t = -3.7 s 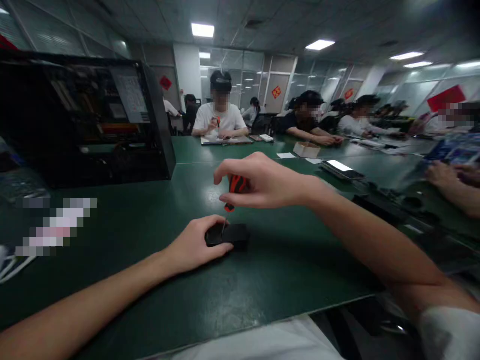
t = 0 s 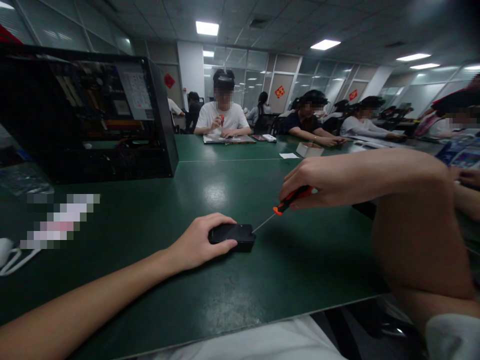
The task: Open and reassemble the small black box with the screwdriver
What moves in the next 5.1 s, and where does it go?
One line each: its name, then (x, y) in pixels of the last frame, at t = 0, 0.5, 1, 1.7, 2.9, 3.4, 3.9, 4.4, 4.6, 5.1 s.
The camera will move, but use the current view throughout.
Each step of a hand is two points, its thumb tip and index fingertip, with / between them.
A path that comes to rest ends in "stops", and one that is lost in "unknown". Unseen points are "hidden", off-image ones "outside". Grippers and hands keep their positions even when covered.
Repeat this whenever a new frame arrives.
orange and black screwdriver: hidden hidden hidden hidden (255, 217) (250, 217) (250, 216) (245, 221) (254, 212) (242, 217)
black box base with circuit board: (233, 241) (233, 240) (233, 239) (232, 238) (232, 237) (229, 237) (231, 238) (230, 241) (223, 235) (223, 235)
black box lid: (231, 232) (232, 231) (232, 230) (231, 229) (231, 228) (228, 228) (229, 229) (228, 230) (215, 218) (210, 205)
left hand: (236, 243)/(238, 228) (236, 242)/(238, 227) (235, 242)/(238, 227) (235, 241)/(236, 226) (234, 241)/(236, 226) (227, 241)/(229, 225) (228, 241)/(230, 224) (228, 240)/(230, 224) (224, 218)/(225, 217) (211, 196)/(211, 206)

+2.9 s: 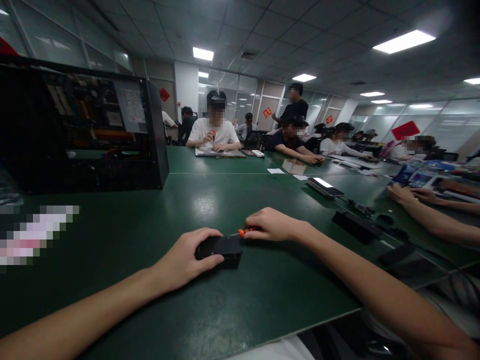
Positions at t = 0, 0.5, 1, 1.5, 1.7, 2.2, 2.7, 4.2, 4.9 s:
orange and black screwdriver: (245, 233) (239, 233) (239, 232) (235, 237) (244, 228) (232, 234) (237, 249) (237, 249) (223, 282)
black box base with circuit board: (221, 255) (218, 255) (219, 256) (219, 259) (212, 253) (212, 253) (279, 174) (327, 205) (327, 205)
black box lid: (220, 245) (217, 245) (218, 246) (217, 247) (205, 235) (200, 221) (205, 225) (221, 244) (324, 187)
left hand: (223, 259)/(225, 243) (216, 259)/(218, 241) (217, 259)/(219, 241) (216, 259)/(220, 240) (214, 235)/(215, 234) (201, 212)/(201, 222) (206, 221)/(207, 222) (219, 248)/(225, 250) (209, 265)/(231, 273)
right hand: (244, 240)/(250, 236) (243, 241)/(237, 233) (242, 239)/(234, 234) (235, 239)/(230, 241) (243, 235)/(240, 233) (228, 257)/(221, 232) (285, 180)/(280, 174) (225, 253)/(214, 253) (325, 186)/(326, 183)

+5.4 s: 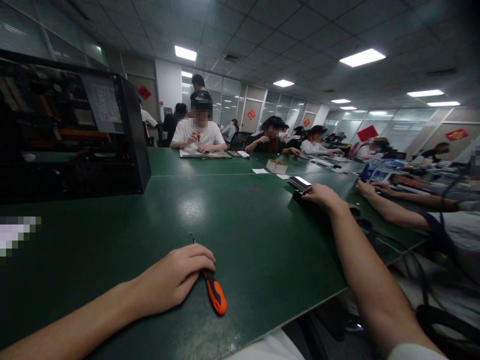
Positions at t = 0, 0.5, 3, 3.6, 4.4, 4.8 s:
orange and black screwdriver: (211, 284) (212, 284) (199, 224) (204, 218) (238, 206) (236, 209)
black box base with circuit board: (324, 220) (324, 220) (287, 223) (204, 254) stops
black box lid: (325, 213) (325, 213) (286, 215) (205, 245) stops
left hand: (196, 269)/(216, 277) (197, 269)/(216, 277) (191, 234)/(196, 223) (187, 235)/(197, 240) (208, 255)/(210, 241) (208, 255)/(210, 240)
right hand: (302, 196)/(306, 194) (299, 196)/(301, 193) (281, 225)/(278, 221) (212, 223)/(207, 205) (244, 196)/(238, 189) (238, 202)/(236, 186)

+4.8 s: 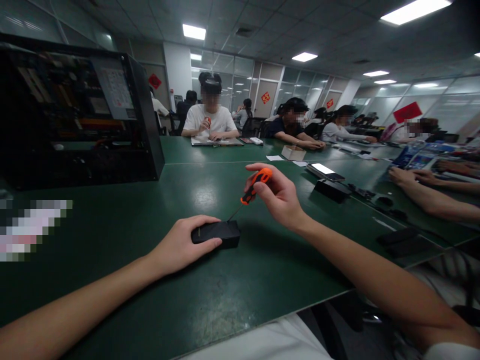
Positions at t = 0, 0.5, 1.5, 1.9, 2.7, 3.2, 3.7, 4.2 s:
orange and black screwdriver: (250, 193) (244, 189) (247, 190) (243, 184) (238, 201) stops
left hand: (220, 238)/(222, 223) (219, 239)/(219, 225) (222, 249)/(223, 230) stops
right hand: (252, 184)/(249, 168) (253, 190)/(255, 164) (241, 198)/(250, 160) (240, 200)/(247, 153) (236, 217)/(249, 169) (237, 220)/(243, 178) (238, 217)/(244, 178) (238, 215)/(244, 178)

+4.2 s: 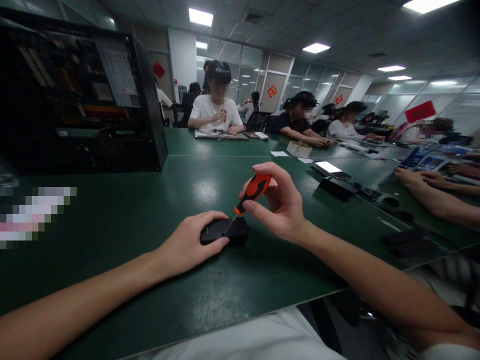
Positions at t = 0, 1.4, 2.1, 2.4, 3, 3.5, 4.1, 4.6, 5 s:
orange and black screwdriver: (247, 199) (258, 188) (253, 197) (250, 201) (241, 209) (244, 213) (244, 211) (246, 205) (245, 206)
black box base with circuit board: (227, 235) (218, 236) stops
black box lid: (225, 228) (217, 227) (217, 225) (218, 225) (217, 224) (217, 224) (215, 221) (214, 223) (215, 226)
left hand: (227, 241)/(230, 224) (222, 237)/(223, 222) (223, 236)/(223, 220) (223, 235)/(224, 220) (223, 236)/(223, 216) (223, 233)/(222, 219) (218, 235)/(219, 216) (215, 235)/(217, 221) (215, 235)/(218, 220)
right hand: (244, 210)/(252, 172) (257, 181)/(262, 163) (252, 191)/(253, 186) (246, 192)/(246, 192) (240, 202)/(243, 205) (244, 217)/(249, 212) (246, 217)/(251, 211) (249, 213)/(247, 209) (248, 210)/(246, 206)

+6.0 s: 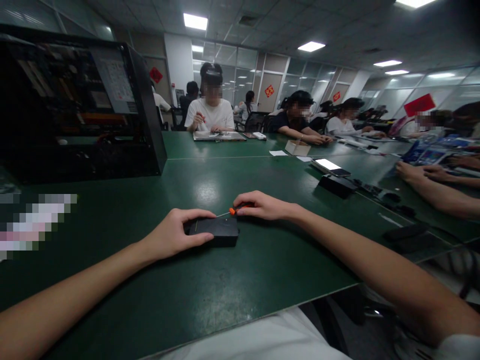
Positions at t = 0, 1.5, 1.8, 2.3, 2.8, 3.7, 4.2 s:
black box base with circuit board: (215, 235) (214, 234) (214, 234) (214, 234) (214, 233) (316, 214) (366, 204)
black box lid: (215, 226) (202, 204) (209, 213) (213, 216) (202, 213) (211, 217) (211, 210)
left hand: (214, 235)/(217, 219) (197, 194)/(203, 213) (208, 206)/(207, 213) (206, 214)/(208, 212) (211, 214)/(212, 214) (211, 212)/(211, 210) (209, 211)/(210, 201)
right hand: (237, 214)/(233, 213) (242, 208)/(238, 204) (235, 210)/(232, 208) (239, 207)/(233, 206) (215, 252)/(202, 222) unknown

